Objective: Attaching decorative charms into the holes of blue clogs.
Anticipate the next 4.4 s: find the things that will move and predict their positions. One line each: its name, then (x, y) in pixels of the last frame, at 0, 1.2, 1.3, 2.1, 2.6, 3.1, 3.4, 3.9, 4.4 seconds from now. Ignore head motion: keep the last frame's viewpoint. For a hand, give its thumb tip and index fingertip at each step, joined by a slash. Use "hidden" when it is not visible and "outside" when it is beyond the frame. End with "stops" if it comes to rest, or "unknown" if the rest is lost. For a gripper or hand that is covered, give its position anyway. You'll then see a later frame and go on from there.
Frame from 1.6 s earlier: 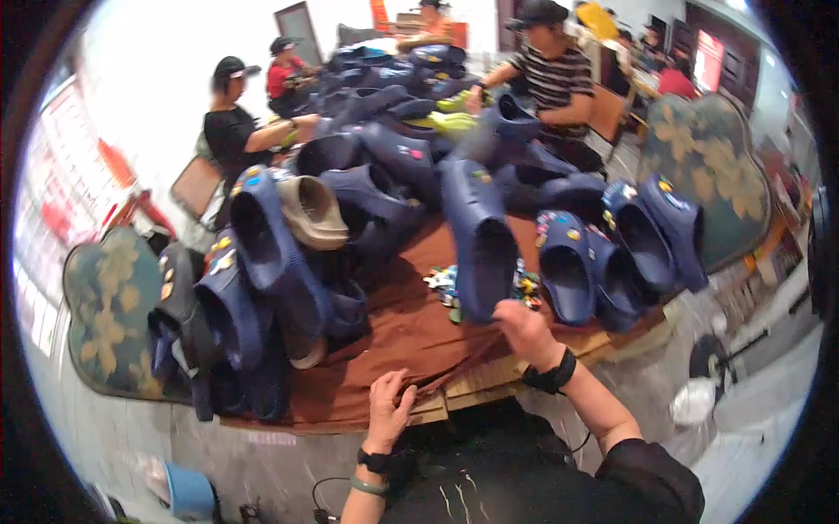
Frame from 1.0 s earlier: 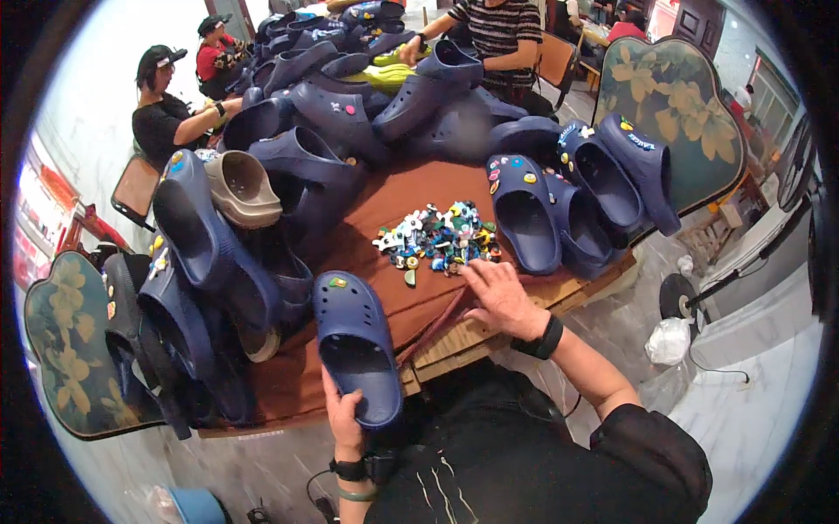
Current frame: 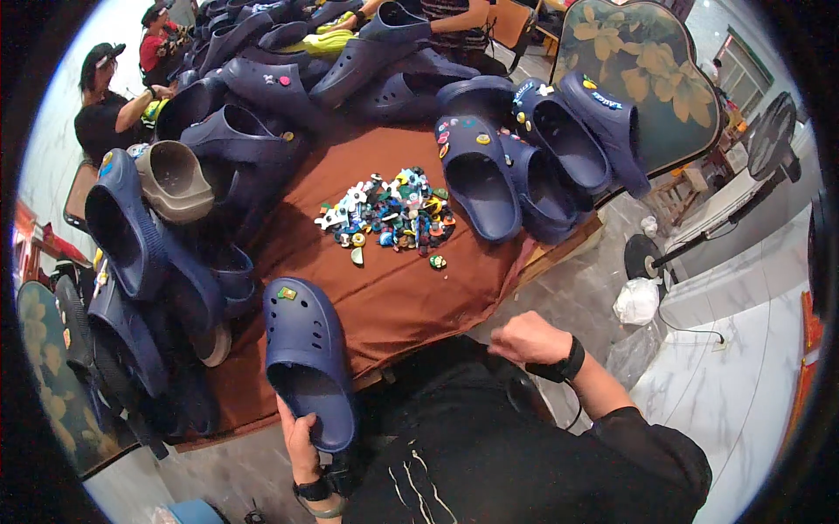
navy clog with green toe charm: (308, 360) hidden hidden hidden hidden hidden (333, 321) (333, 330) (338, 337)
brown tablecloth: (387, 286) (410, 273) (410, 272) (412, 273) (408, 274) (402, 274) (408, 274) (398, 274) (398, 274)
right hand: (494, 342)/(494, 334) (541, 256)/(535, 242) (541, 253)/(536, 241) (555, 260)/(556, 255) (557, 263)/(554, 256) (571, 251)/(562, 235) (571, 246)/(567, 234) (586, 286)/(594, 288) (473, 332)/(468, 307)

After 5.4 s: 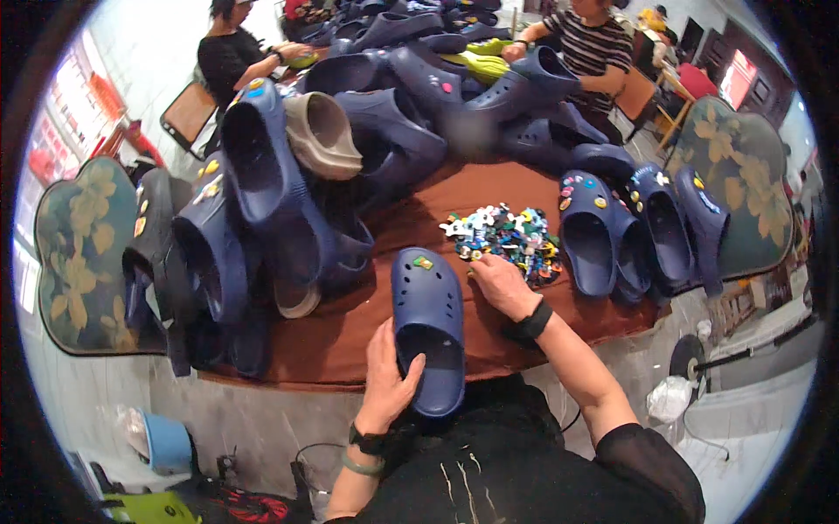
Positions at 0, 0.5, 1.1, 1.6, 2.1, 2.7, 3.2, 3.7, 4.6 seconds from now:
navy clog with green toe charm: (429, 330) (446, 334) (451, 341) (452, 340) (426, 338) (431, 334) (428, 337) stops
green half-round charm: (472, 272) (418, 299) hidden hidden (399, 310) (406, 302) (405, 304) (402, 305) (398, 306)
white cartoon dog charm: hidden hidden hidden hidden hidden (446, 222) (449, 317) stops
left hand: (413, 359)/(386, 322) (432, 368)/(409, 324) (434, 368)/(414, 324) (431, 366)/(417, 323) (405, 367)/(392, 332) (407, 359)/(401, 326) (408, 361)/(401, 327) (406, 361)/(400, 328) (399, 363)/(396, 333)
right hand: (473, 277)/(475, 271) (435, 305)/(428, 294) (449, 321)/(438, 315) (445, 327)/(435, 315) (490, 270)/(491, 268) (456, 233)/(453, 226) (457, 317)/(457, 317) (452, 319)/(462, 323) (467, 314)/(456, 301)

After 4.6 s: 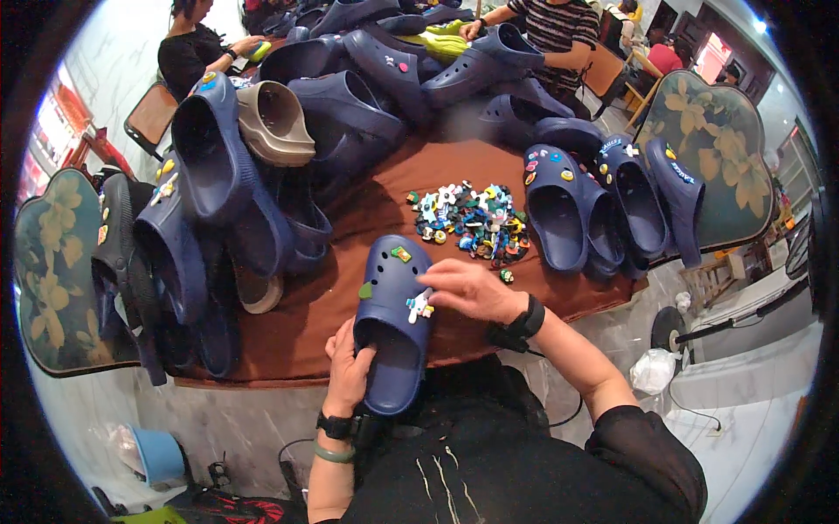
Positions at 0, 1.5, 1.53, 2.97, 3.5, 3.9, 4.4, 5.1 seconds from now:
small teal charm: hidden hidden hidden (459, 255) (458, 250) (418, 250) (422, 270) (421, 272)
right hand: (437, 295)/(424, 283) (407, 277)/(393, 272) (408, 278)/(394, 273) (475, 233)/(474, 232) (459, 257)/(463, 244) (427, 256)/(419, 244) (439, 283)/(425, 271) (446, 289)/(421, 276)

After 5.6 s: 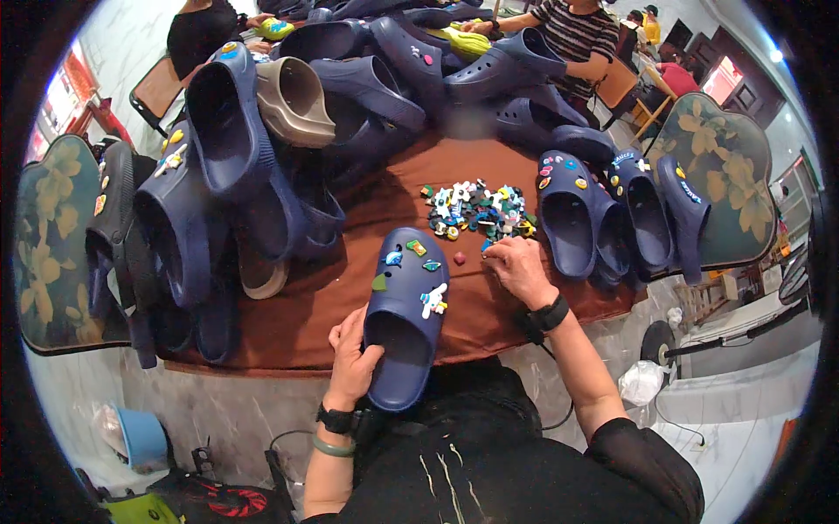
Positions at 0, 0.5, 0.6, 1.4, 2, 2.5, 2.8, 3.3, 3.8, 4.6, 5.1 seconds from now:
navy clog with green toe charm: (405, 317) (408, 317) (408, 316) (408, 321) (407, 320) (409, 323) (410, 324) (409, 320) (404, 312) (138, 189) (157, 170)
white cartoon dog charm: (434, 300) (436, 301) (436, 301) (439, 303) (441, 301) (441, 302) (441, 302) (442, 302) (435, 296) (148, 126) hidden
small teal charm: (431, 265) (434, 265) (433, 266) hidden hidden hidden hidden hidden (432, 264) (142, 91) hidden
small red charm: (459, 258) (454, 260) (453, 260) (404, 242) (402, 255) (392, 274) (393, 274) (395, 273) (389, 270) (99, 140) hidden
left hand: (379, 351)/(374, 308) (381, 351)/(376, 306) (380, 351)/(374, 306) (384, 351)/(378, 306) (385, 349)/(379, 304) (385, 350)/(380, 305) (386, 349)/(379, 303) (386, 349)/(379, 304) (383, 347)/(365, 309) (123, 229)/(120, 203) (133, 182)/(136, 171)
right hand: (487, 261)/(487, 257) (462, 265)/(457, 256) (461, 265)/(457, 257) (417, 260)/(416, 253) (416, 261)/(407, 252) (407, 288)/(406, 279) (416, 293)/(412, 284) (437, 270)/(415, 264) (475, 298)/(467, 285) (472, 299)/(466, 289) (469, 306)/(465, 296)

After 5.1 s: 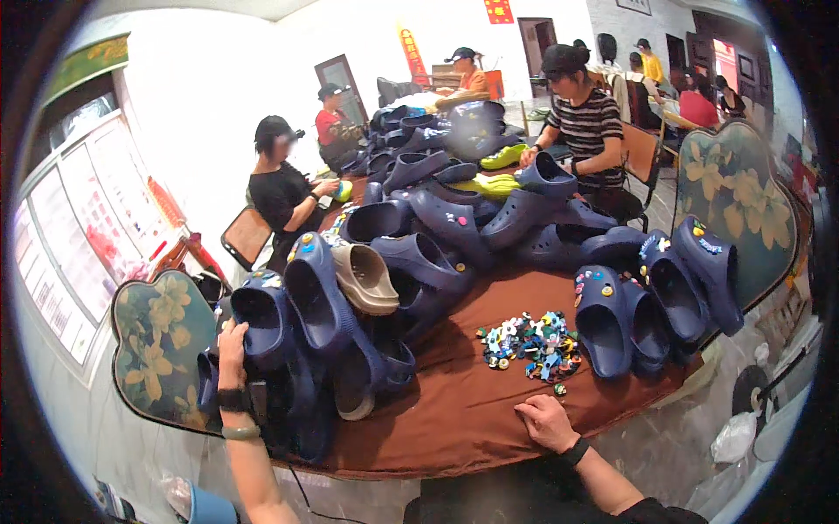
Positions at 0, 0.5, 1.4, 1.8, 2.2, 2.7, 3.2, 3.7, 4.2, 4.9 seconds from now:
navy clog: (613, 245) (613, 245) (613, 245) (613, 245) (614, 239) (601, 225) (492, 440) (470, 428) (472, 412) (460, 423)
left hand: (244, 324)/(246, 316) (397, 440)/(393, 413) (418, 455)/(414, 439) (418, 453)/(413, 438) (418, 453)/(414, 438) (422, 456)/(413, 433) (440, 491)/(432, 470) (473, 503)/(462, 482) (469, 483)/(467, 440) (467, 459)/(457, 434)
right hand: (526, 416)/(520, 408) (527, 416)/(520, 406) (550, 257)/(564, 251) (576, 257)/(579, 248) (611, 241)/(605, 228) (639, 252)/(630, 211) (547, 423)/(524, 392) (495, 337)/(505, 333) (502, 338)/(502, 331) (471, 401)/(458, 400)

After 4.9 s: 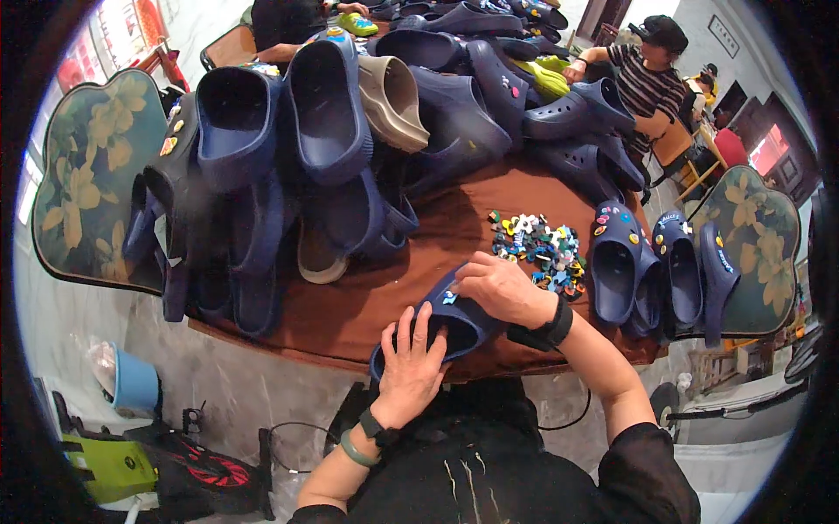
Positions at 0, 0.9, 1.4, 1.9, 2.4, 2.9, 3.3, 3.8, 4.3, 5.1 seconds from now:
white long-eared character charm: hidden hidden hidden (512, 273) (492, 308) (492, 307) (486, 310) (483, 308) (482, 307) (494, 310)
small dark charm: hidden hidden hidden hidden (550, 322) (550, 322) (548, 322) (545, 323) (543, 324) (495, 274)
left hand: (443, 365)/(443, 333) (446, 362)/(430, 323) (442, 361)/(422, 308) (438, 362)/(418, 310) (444, 364)/(423, 310) (445, 364)/(425, 310) (440, 359)/(420, 309) (437, 357)/(417, 309) (432, 355)/(413, 306) (446, 358)/(424, 306)
right hand: (469, 295)/(455, 290) (544, 234)/(542, 233) (513, 224)/(514, 213) (514, 284)/(522, 270) (504, 328)/(498, 305) (495, 327)/(496, 302) (493, 311)/(496, 303) (493, 313)/(497, 308) (533, 332)/(535, 321) (494, 271)/(501, 265)

